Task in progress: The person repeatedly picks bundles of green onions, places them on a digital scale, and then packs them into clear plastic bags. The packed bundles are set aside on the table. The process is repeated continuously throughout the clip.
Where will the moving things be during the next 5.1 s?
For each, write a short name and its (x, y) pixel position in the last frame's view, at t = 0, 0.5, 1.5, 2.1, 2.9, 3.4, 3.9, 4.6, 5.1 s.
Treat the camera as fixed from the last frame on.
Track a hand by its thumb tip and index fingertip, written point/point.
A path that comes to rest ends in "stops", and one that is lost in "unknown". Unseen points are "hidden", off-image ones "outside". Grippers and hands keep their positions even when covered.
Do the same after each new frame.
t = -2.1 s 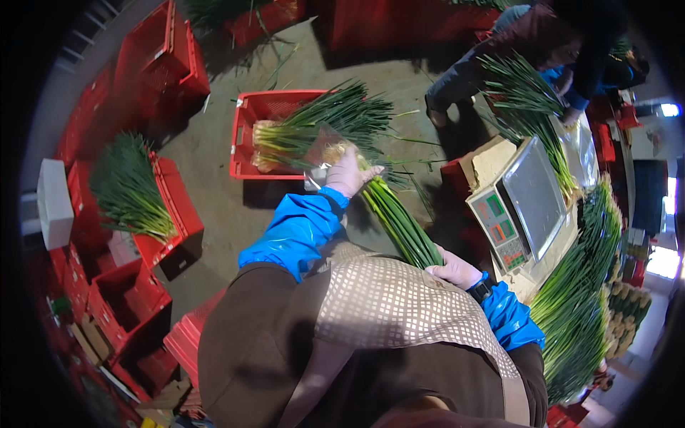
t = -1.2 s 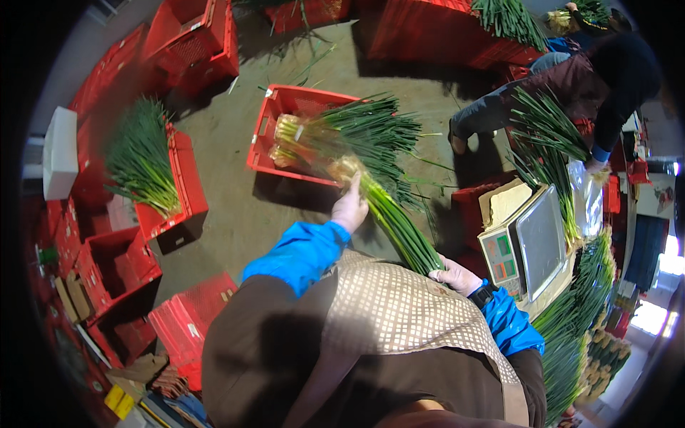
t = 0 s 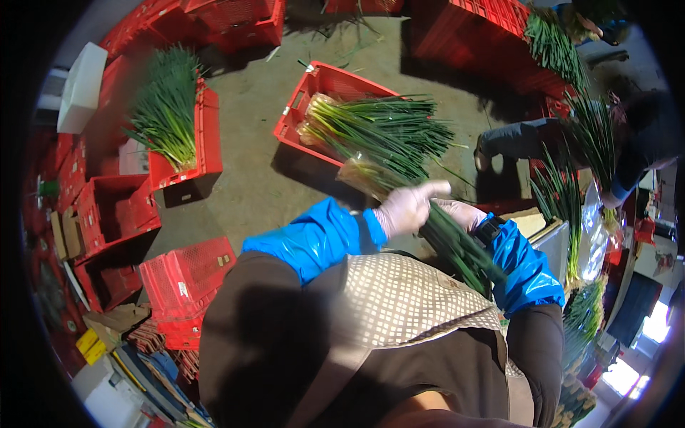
green onion bundle in clear plastic bag: (426, 214) (412, 155) (383, 126) stops
bunch of loose green onions: hidden hidden hidden (536, 357) (536, 357) (535, 349) (534, 351) (537, 359) (534, 336)
left hand: (423, 203)/(443, 188) (377, 125)/(396, 104) (386, 221)/(381, 211) (491, 313)/(499, 304) (500, 334)/(502, 324) (509, 326)/(509, 319) (507, 330)/(507, 321) (508, 353)/(507, 345) (503, 331)/(502, 326)
right hand: (432, 213)/(423, 221) (474, 181)/(461, 167) (494, 263)/(486, 254) (498, 348)/(500, 349) (483, 351)/(492, 342) (510, 362)/(506, 361) (506, 351)/(505, 347) (503, 349)/(496, 343) (496, 338)/(499, 331)

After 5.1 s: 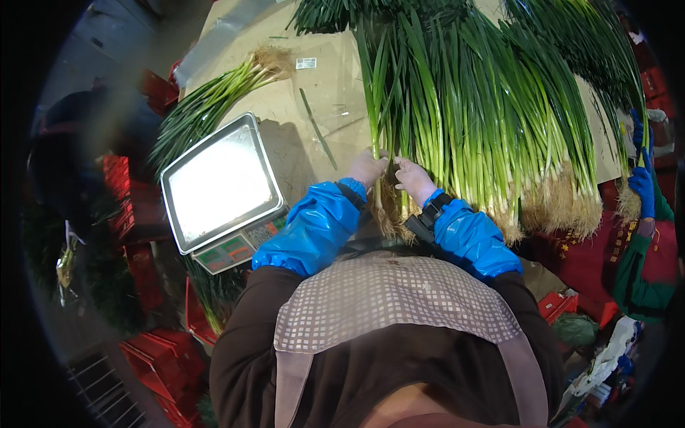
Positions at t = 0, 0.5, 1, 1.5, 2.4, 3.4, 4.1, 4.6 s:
bunch of loose green onions: (378, 112) (388, 112) (394, 130) (388, 129) (389, 137) (410, 117) (181, 166) (199, 173)
left hand: (386, 159)/(384, 155) (403, 154)/(390, 147) (409, 203)/(403, 208) (391, 182)/(394, 184) (392, 219)/(407, 192) (454, 158)/(441, 175) (139, 200)/(163, 187) (201, 200)/(206, 197)
right hand: (396, 171)/(391, 160) (401, 165)/(399, 166) (396, 182)/(388, 191) (422, 190)/(434, 155) (579, 157)/(577, 154) (440, 186)/(434, 188) (315, 174)/(295, 145) (285, 152)/(260, 136)

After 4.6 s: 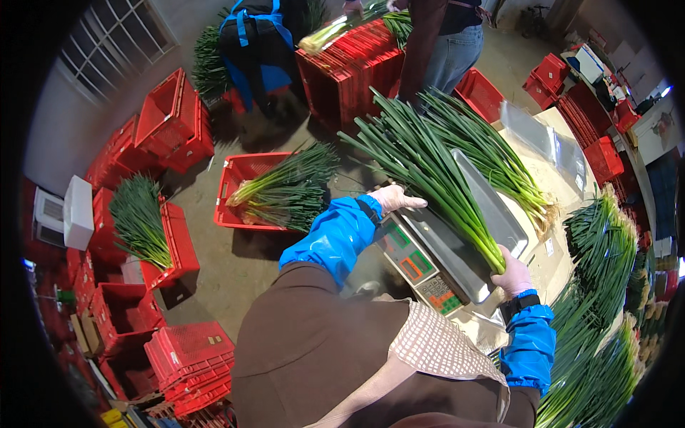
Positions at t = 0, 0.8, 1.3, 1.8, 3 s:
bunch of loose green onions: (447, 195) (465, 211) (467, 211) (469, 223) (484, 245)
left hand: (423, 206)/(413, 198) (461, 254)/(468, 230) (480, 271)/(510, 252) (470, 272)/(518, 251) (425, 203)/(427, 173)
right hand: (495, 277)/(498, 247) (494, 295)/(521, 262) (517, 299)/(538, 282) (523, 404)/(537, 407) (511, 404)/(517, 403)

